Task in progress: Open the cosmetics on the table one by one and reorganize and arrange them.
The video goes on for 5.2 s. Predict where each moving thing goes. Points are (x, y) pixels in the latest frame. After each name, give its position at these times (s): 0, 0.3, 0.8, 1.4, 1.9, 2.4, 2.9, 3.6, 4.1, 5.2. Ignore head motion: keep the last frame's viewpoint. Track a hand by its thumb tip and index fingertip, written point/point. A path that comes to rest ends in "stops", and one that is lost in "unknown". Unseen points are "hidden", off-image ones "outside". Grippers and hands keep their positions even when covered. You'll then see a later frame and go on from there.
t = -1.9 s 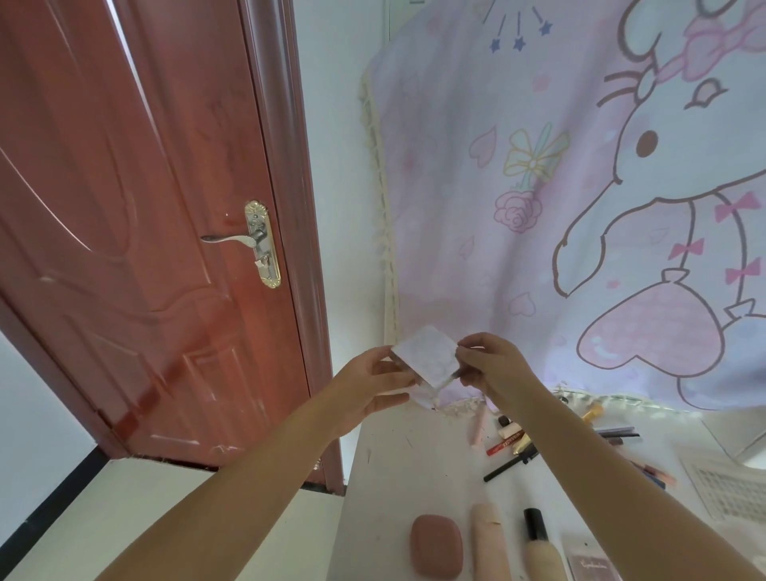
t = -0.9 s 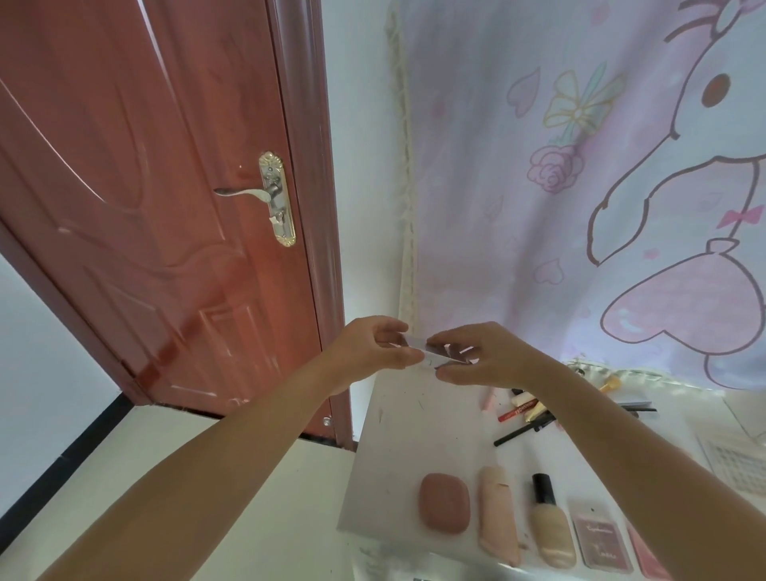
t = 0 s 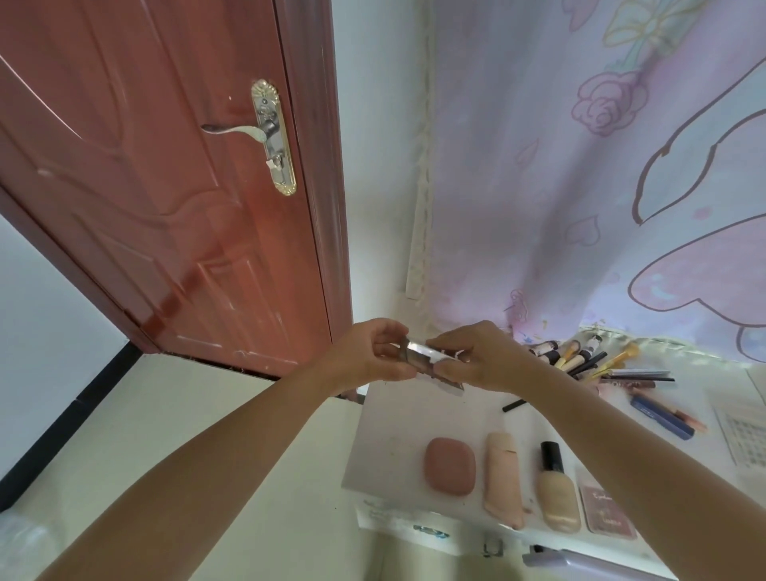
silver square contour palette: (429, 364) (425, 381) (387, 450) (392, 446) stops
rounded pink powder compact: (450, 466) (450, 466) (450, 466) (450, 466) (443, 463) (478, 408) (460, 355) (461, 375) (458, 423) (449, 462)
left hand: (409, 375)/(412, 336) (403, 404)/(398, 344) (362, 475)/(369, 449) (373, 472)/(369, 450) (380, 455)/(377, 423) (451, 380)/(459, 370) (459, 380)/(458, 332) (442, 415)/(451, 362) (429, 466)/(447, 415) (425, 488)/(428, 461)
right hand: (436, 363)/(421, 360) (430, 366)/(417, 358) (397, 409)/(417, 426) (414, 406)/(419, 387) (440, 489)/(437, 431) (490, 446)/(454, 382) (462, 390)/(461, 330) (473, 411)/(455, 357) (482, 372)/(469, 387) (489, 438)/(496, 418)

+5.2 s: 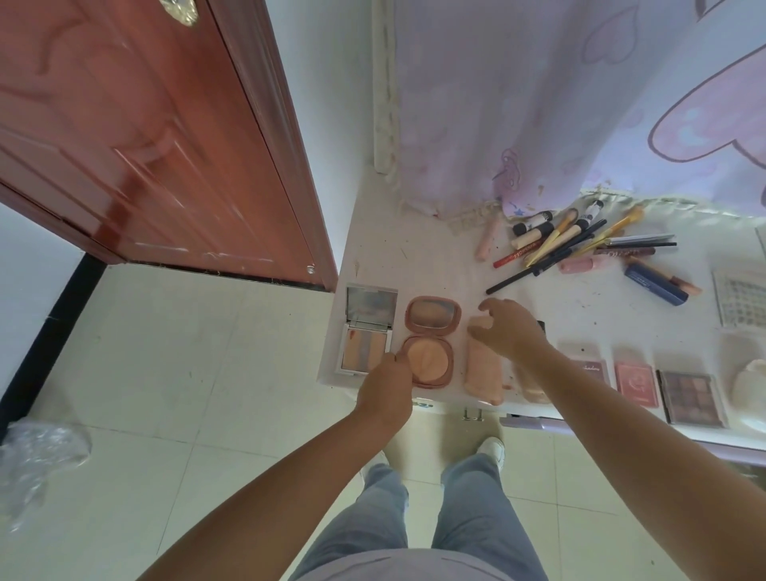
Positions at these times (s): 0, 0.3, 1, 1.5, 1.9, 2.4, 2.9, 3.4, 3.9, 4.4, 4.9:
peach cosmetic tube: (483, 364) (487, 365) (629, 244) (636, 111) (532, 134) (513, 213) (490, 287) (479, 377) (480, 364) (476, 369) (476, 369)
beige foundation bottle with round black cap: (531, 383) (531, 383) (531, 383) (531, 383) (531, 383) (531, 383) (531, 383) (531, 383) (531, 383) (568, 372) (683, 383)
left hand: (403, 376)/(406, 350) (413, 364)/(410, 329) (552, 253)/(531, 207) (546, 153)/(540, 161) (533, 127)/(535, 160) (523, 183)/(526, 219) (476, 280)/(492, 290) (475, 397)/(479, 377) (482, 386)/(473, 393) (492, 395)/(464, 408) (601, 393)/(572, 366)
right hand: (471, 323)/(480, 301) (470, 325)/(473, 309) (619, 189)/(607, 242) (616, 79)/(601, 63) (575, 111)/(560, 0) (580, 159)/(584, 92) (534, 290)/(541, 270) (508, 353)/(479, 331) (491, 323)/(466, 311) (517, 330)/(533, 330) (592, 314)/(625, 340)

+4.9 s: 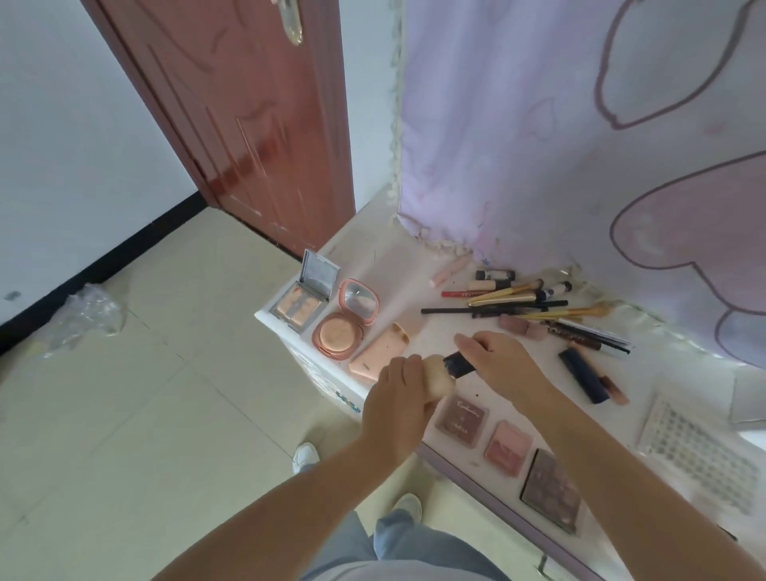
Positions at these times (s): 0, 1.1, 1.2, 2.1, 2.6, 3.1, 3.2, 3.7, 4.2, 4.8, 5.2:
beige foundation bottle with round black cap: (438, 375) (542, 326) (528, 324) (487, 296) (476, 295) (464, 338) (458, 348) (425, 367) (423, 369) (431, 371) (431, 371)
small four-shade eyeshadow palette: (461, 419) (461, 419) (461, 419) (461, 419) (461, 419) (461, 419) (461, 419) (462, 417) (475, 407) (510, 347) (506, 385)
left hand: (448, 419)/(426, 376) (510, 326)/(496, 291) (499, 323)/(488, 290) (471, 308)/(470, 276) (463, 311)/(461, 280) (449, 362)/(452, 337) (447, 374)/(452, 345) (416, 383)/(437, 359) (406, 389)/(432, 341) (475, 380)/(495, 310) (472, 409)/(494, 339)
right hand: (453, 333)/(465, 363) (557, 282)/(547, 272) (545, 263)/(531, 256) (514, 263)/(507, 268) (508, 284)/(495, 259) (493, 325)/(462, 304) (488, 333)/(464, 296) (450, 432)/(464, 381) (460, 428)/(471, 392) (498, 377)/(490, 336) (505, 403)/(488, 363)

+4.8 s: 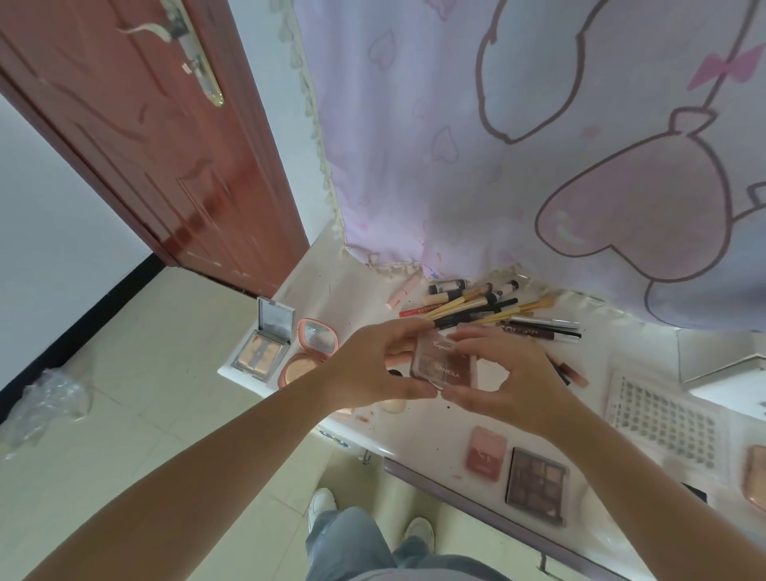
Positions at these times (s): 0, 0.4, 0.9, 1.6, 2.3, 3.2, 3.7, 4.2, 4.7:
small four-shade eyeshadow palette: (442, 362) (441, 397) (427, 439) (425, 434) (437, 422) stops
pink blush compact with clear lid: (486, 453) (486, 453) (486, 453) (486, 453) (480, 449) (464, 419) (475, 449) (471, 457) (471, 457)
left hand: (426, 397)/(434, 325) (429, 426)/(436, 354) (408, 465)/(408, 417) (405, 451)/(399, 429) (397, 447)/(397, 428) (465, 466)/(452, 388) (449, 469)/(458, 433) (453, 464)/(451, 445) (450, 460)/(448, 455)
right hand: (436, 393)/(431, 353) (446, 416)/(433, 378) (453, 398)/(444, 412) (454, 390)/(449, 387) (471, 469)/(471, 425) (476, 441)/(449, 396) (510, 399)/(499, 413) (495, 406)/(488, 419) (521, 452)/(530, 436)

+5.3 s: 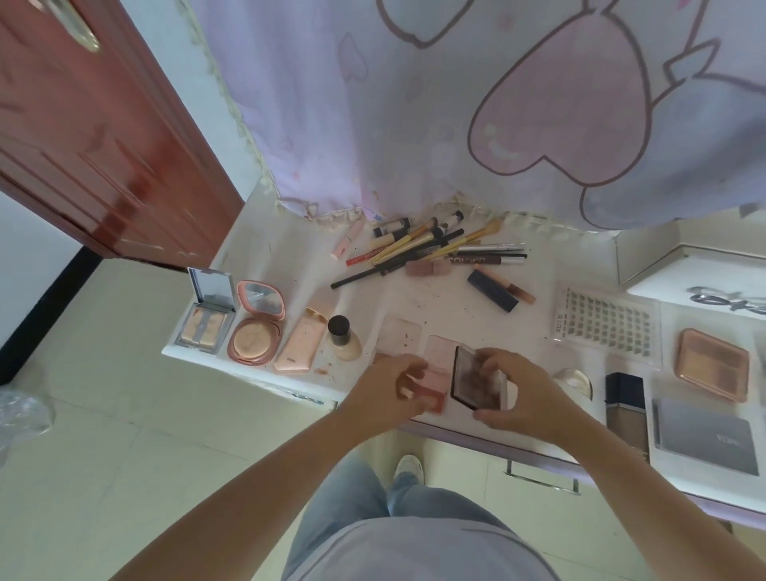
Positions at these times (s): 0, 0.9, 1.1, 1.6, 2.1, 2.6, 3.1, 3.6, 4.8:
dark nine-shade eyeshadow palette: (478, 380) outside outside outside (727, 493) (552, 443) (537, 424) (563, 440) (563, 440)
white oval bottle: (573, 385) (573, 385) (573, 385) (573, 385) (573, 385) (573, 385) (573, 385) (568, 411) (607, 395)
left hand: (434, 397)/(431, 360) (419, 562)/(404, 493) outside/(432, 506) (658, 518)/(599, 469) (615, 499)/(566, 450) (485, 453)/(471, 416) (470, 434)/(467, 432) (539, 433)/(530, 441) (605, 409)/(583, 399)
right hand: (471, 411)/(470, 377) outside/(455, 538) (521, 579)/(493, 529) (732, 529)/(653, 457) (663, 444)/(596, 416) (532, 384)/(537, 405) (526, 351)/(519, 367) (576, 388)/(551, 363) (599, 347)/(595, 356)

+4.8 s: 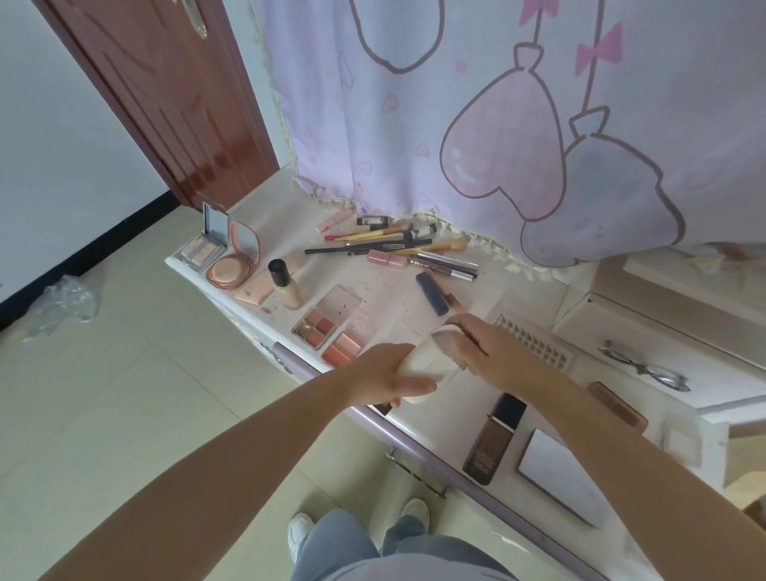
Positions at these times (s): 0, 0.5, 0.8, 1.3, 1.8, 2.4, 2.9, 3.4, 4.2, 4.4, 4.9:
white oval bottle: (430, 363) (433, 348) (435, 341) (436, 336) (437, 390) (446, 393) (439, 394) (445, 395) stops
brown rectangular foundation bottle: (488, 449) (488, 449) (488, 449) (488, 449) (488, 449) (488, 449) (489, 449) (514, 434) (472, 337) (397, 327) (458, 356)
dark square bottle cap: (507, 411) (507, 411) (507, 411) (507, 411) (507, 411) (507, 411) (505, 405) (546, 398) (524, 321) (625, 285) (516, 331)
left hand: (436, 383)/(429, 375) (429, 346)/(434, 343) (425, 322)/(436, 330) (422, 321)/(438, 325) (447, 393)/(434, 385) (437, 403)/(441, 378) (430, 407)/(439, 381) (433, 366)/(432, 331) (485, 354)/(457, 346) (411, 346)/(390, 345) (476, 370)/(458, 358)
right hand: (445, 328)/(441, 336) (469, 337)/(456, 296) (487, 315)/(479, 322) (493, 310)/(487, 317) (461, 363)/(449, 339) (484, 375)/(474, 353) (491, 392)/(516, 392) (535, 380)/(537, 385) (519, 319)/(524, 301) (667, 295)/(617, 262) (503, 332)/(505, 303)

